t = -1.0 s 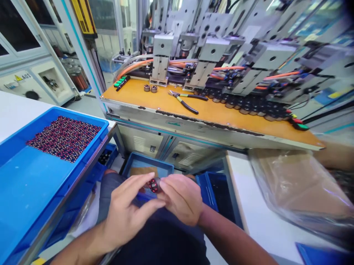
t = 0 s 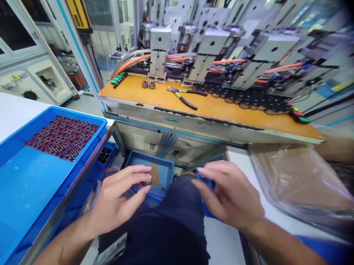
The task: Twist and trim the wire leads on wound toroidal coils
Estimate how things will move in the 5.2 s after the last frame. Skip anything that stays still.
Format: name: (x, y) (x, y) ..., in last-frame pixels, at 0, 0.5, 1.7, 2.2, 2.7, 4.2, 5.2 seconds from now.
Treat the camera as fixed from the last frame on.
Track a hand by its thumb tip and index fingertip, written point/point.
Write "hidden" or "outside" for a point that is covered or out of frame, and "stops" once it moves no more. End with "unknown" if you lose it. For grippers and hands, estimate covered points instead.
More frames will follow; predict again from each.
red-wound toroidal coil: (147, 180) (149, 186) (133, 170) (134, 174) (135, 174) (137, 180) (39, 197)
green and black cutting pliers: (183, 95) (183, 95) (176, 204) (158, 203) (161, 199) (162, 205) hidden
left hand: (146, 190)/(153, 181) (146, 196)/(154, 189) (133, 180)/(136, 173) (133, 184)/(138, 178) (135, 184)/(139, 179) (135, 192)/(125, 175) (42, 197)/(49, 188)
right hand: (189, 180)/(184, 183) (163, 192)/(167, 206) (181, 224)/(171, 189) (168, 234)/(150, 190) (163, 224)/(147, 196) (170, 232)/(152, 192) unknown

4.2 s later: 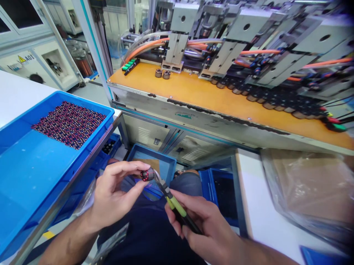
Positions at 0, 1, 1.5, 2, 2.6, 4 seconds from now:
red-wound toroidal coil: (147, 174) (45, 180) (86, 163) hidden hidden hidden
copper-wound toroidal coil: (159, 74) (159, 74) (159, 74) (159, 74) (151, 73) (154, 171)
green and black cutting pliers: (174, 204) hidden hidden (194, 91) (199, 83) (214, 88)
left hand: (143, 186)/(137, 168) (47, 181)/(55, 172) (83, 168)/(91, 160) (76, 161)/(79, 156) (162, 55)/(157, 57) (163, 183)/(150, 151)

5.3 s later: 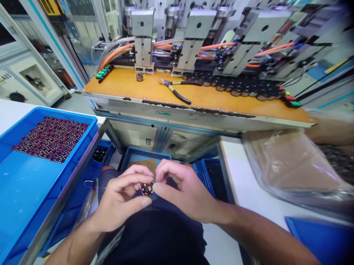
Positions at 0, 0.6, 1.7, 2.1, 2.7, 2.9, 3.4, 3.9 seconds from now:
copper-wound toroidal coil: (147, 188) (147, 188) (148, 199) (147, 203) (142, 204) (146, 207) (147, 202) (151, 191)
left hand: (151, 205)/(154, 182) (147, 199)/(150, 181) (149, 215)/(152, 196) (146, 218)/(147, 197) (141, 230)/(146, 196) (138, 232)/(150, 199) (146, 226)/(150, 195) (146, 202)/(150, 187)
right hand: (152, 185)/(161, 186) (151, 190)/(161, 195) (153, 193)/(156, 204) (153, 198)/(161, 212) (169, 208)/(162, 201) (159, 212)/(151, 208) (158, 205)/(153, 207) (158, 196)/(155, 202)

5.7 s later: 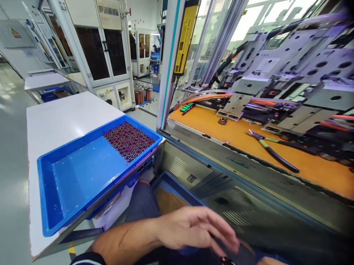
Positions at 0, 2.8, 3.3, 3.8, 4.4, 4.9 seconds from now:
copper-wound toroidal coil: hidden hidden (218, 223) (226, 228) (235, 238) (233, 234)

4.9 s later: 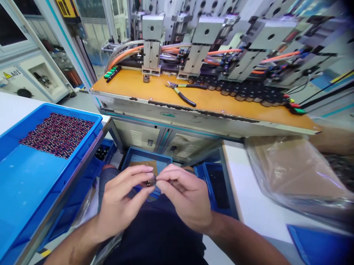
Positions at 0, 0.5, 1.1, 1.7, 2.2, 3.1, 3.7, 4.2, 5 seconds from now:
copper-wound toroidal coil: (151, 181) (150, 181) (147, 181) (143, 192) (139, 193) (119, 174) (129, 171) (129, 175) (132, 177)
green and black cutting pliers: (181, 91) (181, 91) (181, 91) (181, 91) (181, 91) (182, 100) (165, 202) (155, 202) (157, 203)
left hand: (149, 188)/(154, 179) (148, 190)/(153, 178) (147, 189)/(153, 182) (141, 200)/(147, 190) (138, 202)/(140, 196) (119, 183)/(119, 176) (128, 180)/(130, 173) (128, 185)/(130, 178) (130, 186)/(133, 180)
right hand: (158, 180)/(157, 185) (151, 191)/(158, 189) (179, 181)/(184, 172) (161, 194)/(160, 193) (153, 194)/(153, 202) (178, 109)/(184, 104) (170, 222)/(154, 187) (163, 222)/(143, 185) (161, 223)/(143, 191)

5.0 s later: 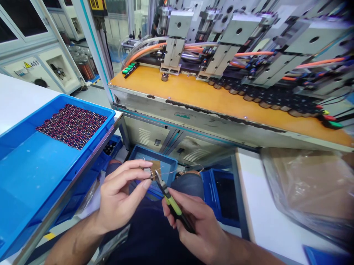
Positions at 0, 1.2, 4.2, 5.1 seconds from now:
green and black cutting pliers: (172, 202) (179, 211) hidden (193, 81)
left hand: (146, 182)/(152, 176) (143, 189)/(136, 180) (81, 160)/(79, 155) (164, 64)/(159, 62)
right hand: (174, 223)/(160, 189) (190, 242)/(173, 194) unknown

